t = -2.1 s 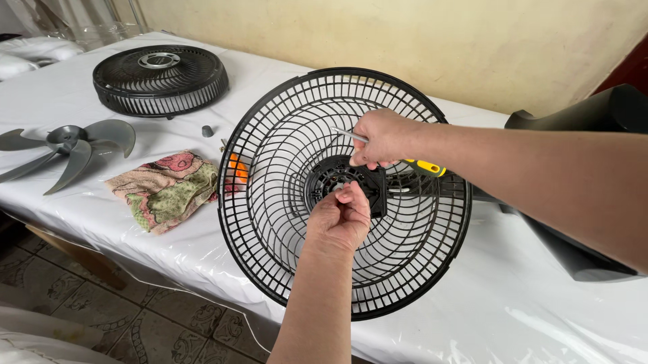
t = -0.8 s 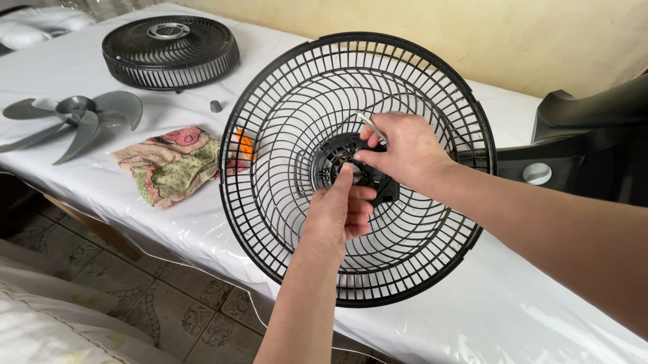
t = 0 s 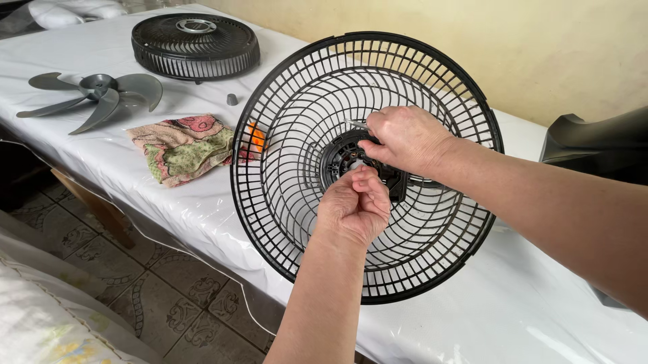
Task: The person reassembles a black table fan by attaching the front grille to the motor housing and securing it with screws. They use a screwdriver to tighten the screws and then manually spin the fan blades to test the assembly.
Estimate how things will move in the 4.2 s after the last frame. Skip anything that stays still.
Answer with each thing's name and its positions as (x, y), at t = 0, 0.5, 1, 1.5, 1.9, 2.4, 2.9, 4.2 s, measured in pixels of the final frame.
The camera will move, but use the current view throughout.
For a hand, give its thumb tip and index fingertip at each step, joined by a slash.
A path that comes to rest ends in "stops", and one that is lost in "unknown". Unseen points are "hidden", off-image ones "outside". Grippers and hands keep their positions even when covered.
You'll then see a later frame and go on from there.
yellow and green screwdriver: (362, 125) (374, 127) (386, 129) (398, 131) (438, 201) (440, 209) (450, 217) (391, 253)
left hand: (362, 164)/(361, 170) (350, 165)/(364, 158) (356, 165)/(357, 162) (333, 180)/(347, 190) (319, 166)/(319, 183) (348, 203)/(338, 225) (352, 209)/(340, 229) (341, 212)/(329, 237)
right hand: (363, 148)/(385, 137) (360, 151)/(384, 135) (361, 147)/(388, 140) (378, 156)/(401, 151) (383, 173)/(404, 177) (388, 186)/(409, 186) (389, 177)/(409, 185) (352, 211)/(358, 237)

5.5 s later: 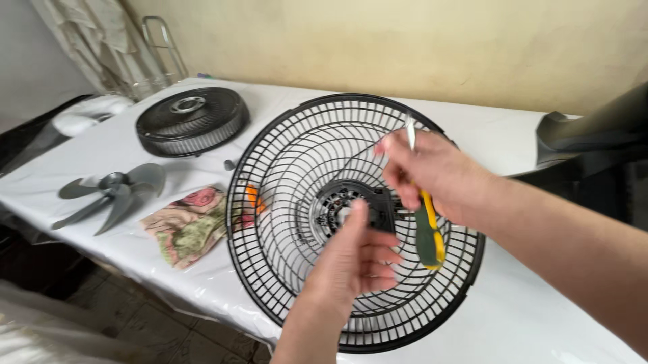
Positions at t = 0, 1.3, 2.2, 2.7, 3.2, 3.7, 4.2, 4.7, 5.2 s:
black table fan with rear grille: (350, 214) (350, 214) (348, 222) (353, 219) (361, 216) (357, 210) (348, 184) (349, 98) outside
yellow and green screwdriver: (424, 207) (238, 202) (259, 199) stops
left hand: (361, 208)/(389, 235) (262, 209)/(264, 208) (311, 197)/(321, 218) (340, 224)/(341, 234) (342, 210)/(348, 205) (353, 203)/(350, 199) (348, 174)/(335, 173) (345, 82)/(356, 79) outside
right hand: (387, 143)/(381, 159) (262, 170)/(265, 158) (424, 138)/(437, 130) (447, 196)/(449, 180) (468, 185)/(449, 173) (486, 207)/(453, 186) (469, 196)/(431, 193) (460, 160)/(417, 130) (434, 129)/(428, 81)

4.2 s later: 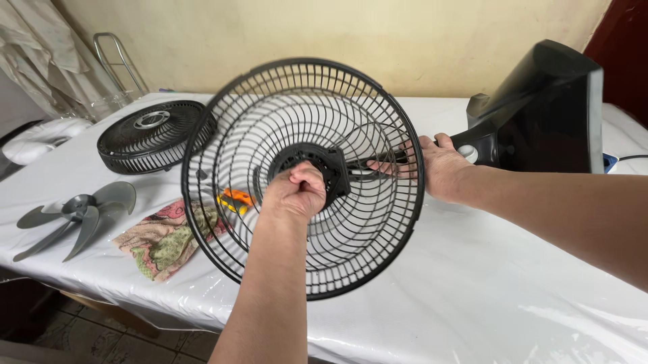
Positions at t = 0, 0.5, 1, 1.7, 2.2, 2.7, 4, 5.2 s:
black table fan with rear grille: (307, 177) (294, 94) outside (349, 39) (351, 31) (358, 20) (351, 46) (357, 39)
left hand: (308, 168)/(295, 168) (291, 81)/(300, 77) outside (373, 26)/(378, 29) (367, 38)/(378, 37) (362, 29)/(379, 48) (313, 260)/(291, 257) (315, 236)/(295, 227)
right hand: (420, 175)/(388, 177) (404, 142)/(363, 119) (378, 117)/(367, 73) (369, 180)/(367, 155) (495, 122)/(471, 123) (381, 66)/(377, 22) (348, 41)/(338, 47) (353, 37)/(347, 35)

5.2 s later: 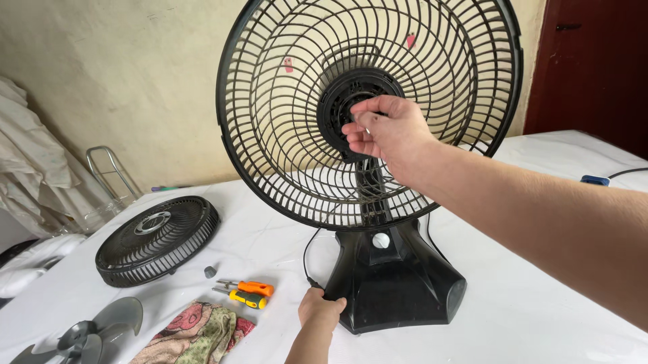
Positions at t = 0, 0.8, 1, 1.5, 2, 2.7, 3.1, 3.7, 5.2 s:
black table fan with rear grille: (362, 115) (353, 121) (363, 115) (362, 112) (367, 111) (362, 114) (363, 114) (361, 113) (372, 105)
left hand: (346, 301)/(323, 294) (294, 227)/(309, 225) (279, 209)/(302, 209) (293, 213)/(296, 232) (363, 117)/(389, 124) (362, 120)/(375, 128) (360, 123)/(379, 130) (359, 122)/(367, 136) (350, 193)/(357, 199)
right hand: (362, 115)/(355, 114) (434, 125)/(430, 121) (493, 87)/(527, 60) (495, 94)/(516, 77) outside outside unknown

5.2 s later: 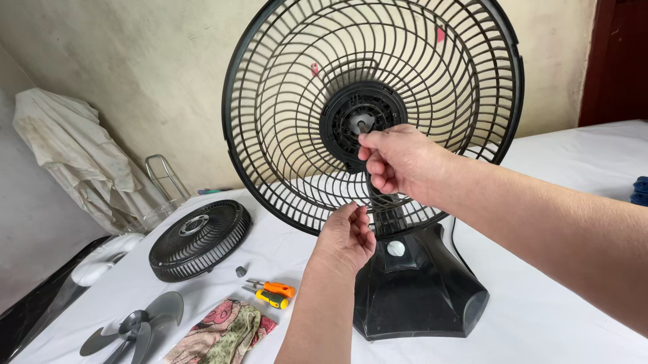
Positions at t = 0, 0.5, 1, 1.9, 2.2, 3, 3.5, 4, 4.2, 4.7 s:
black table fan with rear grille: (363, 123) (361, 126) (361, 127) (361, 125) (359, 129) (261, 279) stops
left hand: (354, 204)/(361, 210) (354, 206)/(360, 213) (339, 205)/(346, 212) (352, 233)/(364, 244) (351, 231)/(362, 240) (288, 283)/(296, 288) (242, 304)/(250, 306) (245, 297)/(251, 299) (248, 296)/(255, 298) (250, 293)/(258, 297)
right hand: (364, 139)/(369, 158) (360, 143)/(364, 157) (365, 142)/(365, 155) (363, 139)/(362, 161) (360, 142)/(361, 163) (294, 263)/(312, 275) (254, 293)/(258, 294) (267, 290)/(264, 290) (266, 284)/(261, 284) (273, 279)/(262, 280)

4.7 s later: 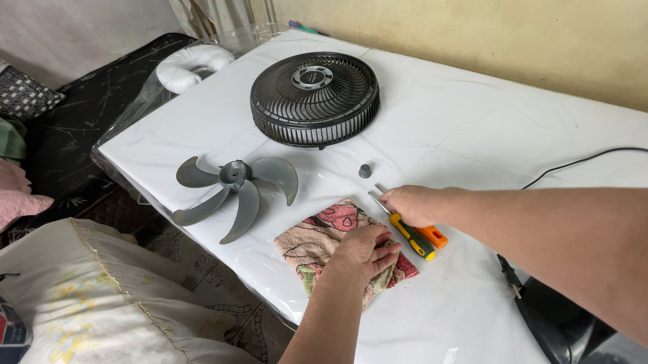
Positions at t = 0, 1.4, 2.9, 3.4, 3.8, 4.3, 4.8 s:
orange screwdriver: (425, 231) (400, 199) (407, 254) outside outside hidden hidden
small metal screw: hidden hidden (364, 215) (473, 263) outside outside outside
left hand: (384, 225)/(388, 232) (384, 223)/(387, 223) (356, 218)/(364, 214) (473, 269)/(483, 258) outside outside unknown
right hand: (403, 212)/(382, 202) (401, 207)/(403, 206) (419, 293)/(402, 245) outside/(583, 332) outside unknown

